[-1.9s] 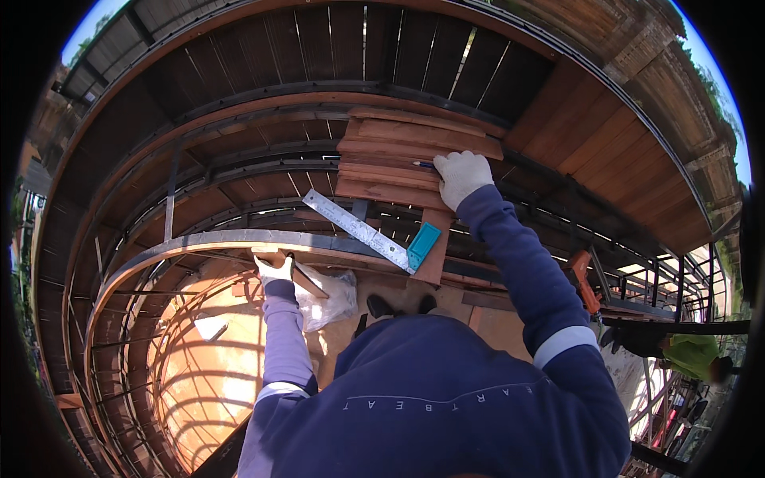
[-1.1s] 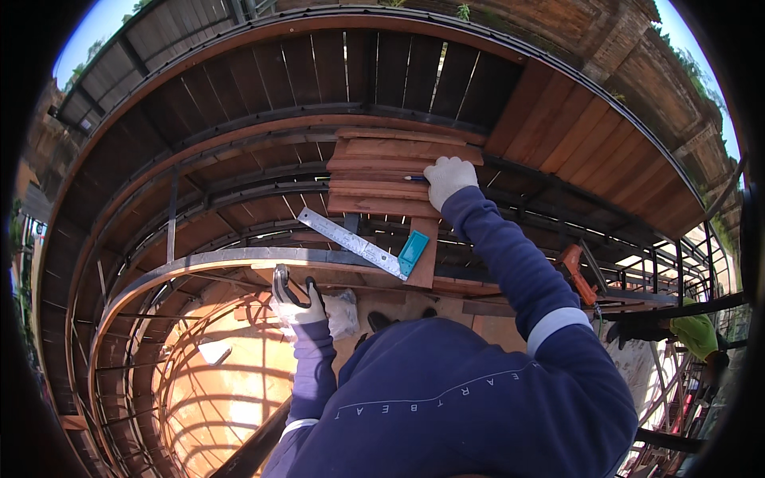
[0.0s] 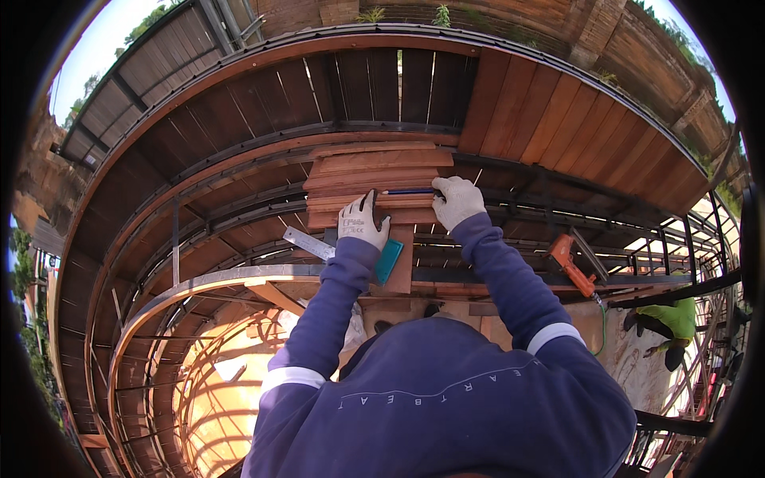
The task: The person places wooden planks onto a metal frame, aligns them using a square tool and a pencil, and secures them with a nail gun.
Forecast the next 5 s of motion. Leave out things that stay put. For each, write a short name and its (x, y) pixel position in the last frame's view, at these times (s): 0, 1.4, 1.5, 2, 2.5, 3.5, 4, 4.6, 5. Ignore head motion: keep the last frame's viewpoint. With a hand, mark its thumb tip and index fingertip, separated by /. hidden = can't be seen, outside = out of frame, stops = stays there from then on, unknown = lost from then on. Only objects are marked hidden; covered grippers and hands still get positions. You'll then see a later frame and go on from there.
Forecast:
blue pencil: (410, 191) (450, 257) (460, 262) (636, 256) hidden hidden hidden hidden hidden
long wooden plank: (280, 300) (280, 300) (280, 300) (280, 300) (280, 300) (280, 300) (291, 298) (172, 258) (194, 307)
left hand: (384, 221)/(371, 193) (429, 256)/(430, 241) (439, 258)/(446, 246) (455, 256)/(451, 234) (441, 279)/(440, 265) (345, 297)/(329, 287) (301, 290)/(264, 291) (209, 258)/(156, 246) (246, 248)/(220, 205)
right hand: (439, 197)/(439, 187) (474, 264)/(446, 251) (485, 268)/(452, 256) (598, 264)/(587, 253) (676, 309)/(673, 308) (494, 244)/(484, 218) (475, 267)/(471, 248) (483, 256)/(480, 243) (481, 254)/(480, 240)

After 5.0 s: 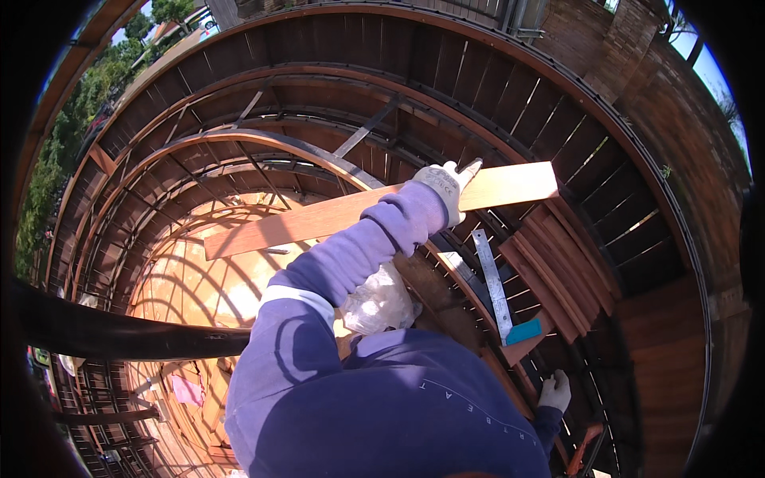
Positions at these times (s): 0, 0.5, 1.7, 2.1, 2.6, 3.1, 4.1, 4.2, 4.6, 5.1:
steel try square with teal handle: (495, 289) (495, 289) (495, 289) (495, 289) (495, 289) (497, 308) (527, 307) stops
long wooden plank: (377, 207) (364, 192) (386, 178) (396, 173) (418, 172) stops
stack of short wooden planks: (558, 269) (558, 269) (558, 269) (558, 269) (558, 269) (558, 269) (558, 269) (552, 269) (553, 264) (565, 253)
left hand: (461, 215)/(474, 161) (410, 194)/(415, 149) (434, 195)/(435, 178) (429, 190)/(436, 162) (479, 252)/(487, 224) (480, 312)/(497, 299) (518, 288)/(511, 273) (514, 278)/(508, 272) (534, 265)/(532, 264) (557, 248)/(558, 252)
right hand: (550, 382)/(558, 372) (551, 382)/(558, 375) (551, 385)/(558, 378) (549, 385)/(557, 378) (548, 381)/(557, 377) (544, 379)/(554, 373) (576, 331)/(598, 310) (581, 300)/(601, 276) (572, 266)/(583, 239) (572, 278)/(585, 230)

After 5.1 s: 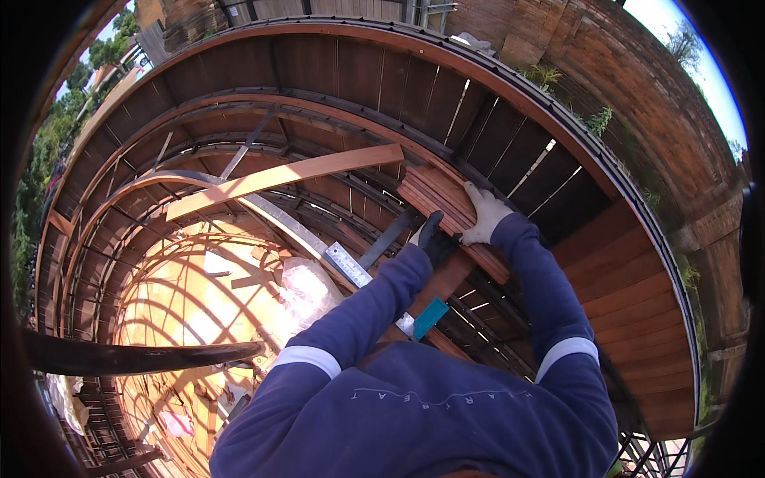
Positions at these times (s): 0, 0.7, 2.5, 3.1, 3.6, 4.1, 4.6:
stack of short wooden planks: (454, 215) (455, 215) (378, 193) (365, 194) (362, 194) (364, 189) (362, 186)
left hand: (440, 211)/(452, 216) (448, 204)/(457, 208) (349, 181)/(363, 175) (346, 183)/(358, 179) (330, 179)/(340, 178) (334, 178)/(345, 189) (337, 174)/(344, 182)
right hand: (463, 240)/(474, 184) (465, 221)/(474, 180) (378, 174)/(386, 164) (359, 173)/(375, 167) (384, 201)/(397, 167) (372, 248)/(382, 201) (382, 245)/(397, 208)

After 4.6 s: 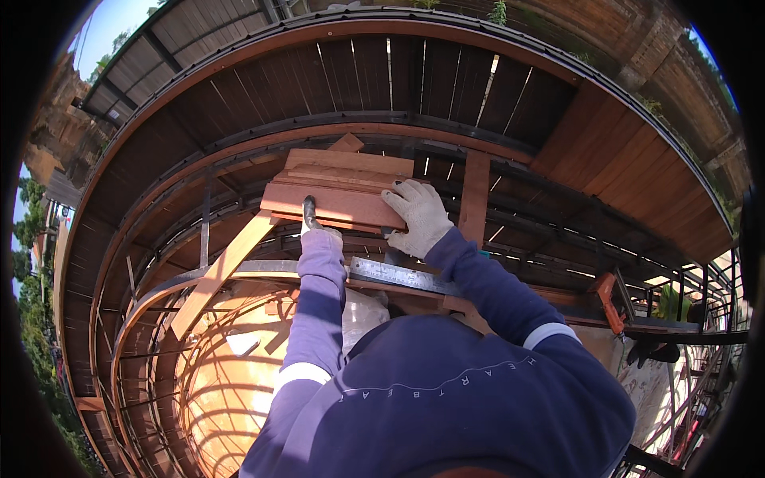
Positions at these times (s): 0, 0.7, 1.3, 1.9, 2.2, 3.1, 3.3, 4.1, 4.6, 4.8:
steel try square with teal handle: (414, 280) (414, 280) (414, 280) (414, 280) (441, 286) (333, 386) (331, 400) (318, 392) (319, 361) (321, 338)
short wooden plank: (472, 221) (472, 221) (472, 221) (472, 221) (472, 221) (466, 230) (466, 231) (304, 256) (310, 256) (322, 257)
left hand: (310, 194)/(319, 197) (302, 196)/(310, 201) (272, 212)/(281, 211) (306, 248)/(293, 237) (362, 263)/(349, 248) (262, 379)/(255, 364) (275, 381)/(273, 367) (284, 358)/(287, 342) (262, 329)/(268, 314) (220, 304)/(228, 282)
right hand: (397, 234)/(392, 193) (402, 198)/(421, 180) (425, 211)/(432, 196) (497, 253)/(510, 230) (481, 272)/(479, 261) (476, 236)/(477, 229) (473, 244)/(470, 244) (329, 278)/(324, 235) (354, 297)/(341, 270) (419, 295)/(406, 266)

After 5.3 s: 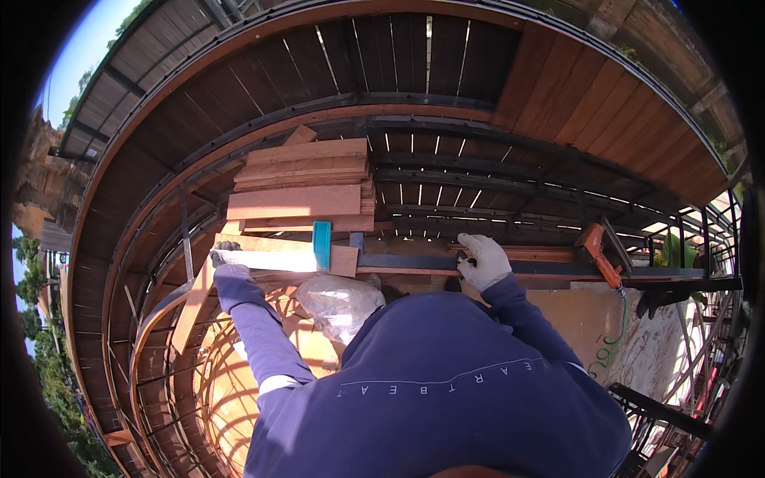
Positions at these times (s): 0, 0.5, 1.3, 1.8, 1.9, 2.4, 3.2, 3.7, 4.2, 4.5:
steel try square with teal handle: (281, 261) (290, 248) stops
short reddish wooden plank: (294, 202) (294, 202) (300, 201) (273, 178) (286, 157) (461, 75) (503, 67) stops
left hand: (208, 251)/(216, 241) (228, 244)/(219, 249) (250, 207)/(254, 222) (223, 182)/(219, 182) (241, 159)/(230, 154) (417, 45)/(418, 32) (488, 41)/(469, 20) (490, 37)/(490, 8) (460, 180)/(453, 156) (342, 164)/(333, 151)
right hand: (464, 260)/(464, 237) (465, 259)/(469, 237) (467, 257)/(469, 237) (469, 261)/(467, 239) (474, 257)/(472, 235) (515, 262)/(518, 243) (511, 261)/(516, 244) (511, 258)/(516, 244) (520, 253)/(519, 236) (520, 250)/(520, 236)

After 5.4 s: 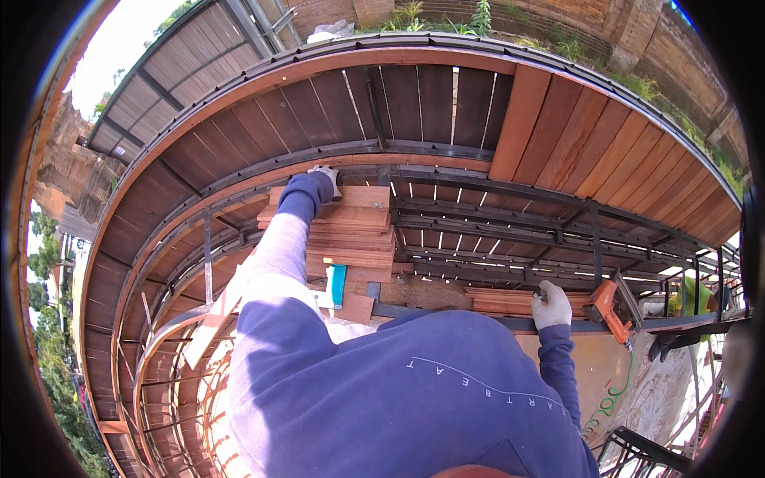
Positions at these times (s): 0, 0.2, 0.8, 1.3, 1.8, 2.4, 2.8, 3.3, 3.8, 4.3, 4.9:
wooden plank with two metal rings: (335, 197) (332, 194) (411, 141) (531, 188) (594, 182) (551, 130) stops
left hand: (336, 196)/(336, 178) (332, 192)/(333, 176) (386, 150)/(393, 132) (495, 182)/(495, 171) (512, 223)/(511, 223) (489, 171)/(484, 160) (492, 170)/(487, 156) (496, 172)/(490, 153) (507, 128)/(496, 108) (510, 127)/(498, 108) (508, 128)/(492, 112)
right hand: (538, 299)/(544, 285) (537, 298)/(544, 284) (531, 277)/(531, 245) (563, 263)/(568, 237) (565, 201)/(566, 196) (537, 151)/(545, 149) (534, 147)/(544, 143) (531, 148)/(545, 140) (531, 152)/(545, 140) (530, 148)/(544, 134) (522, 154)/(544, 133)

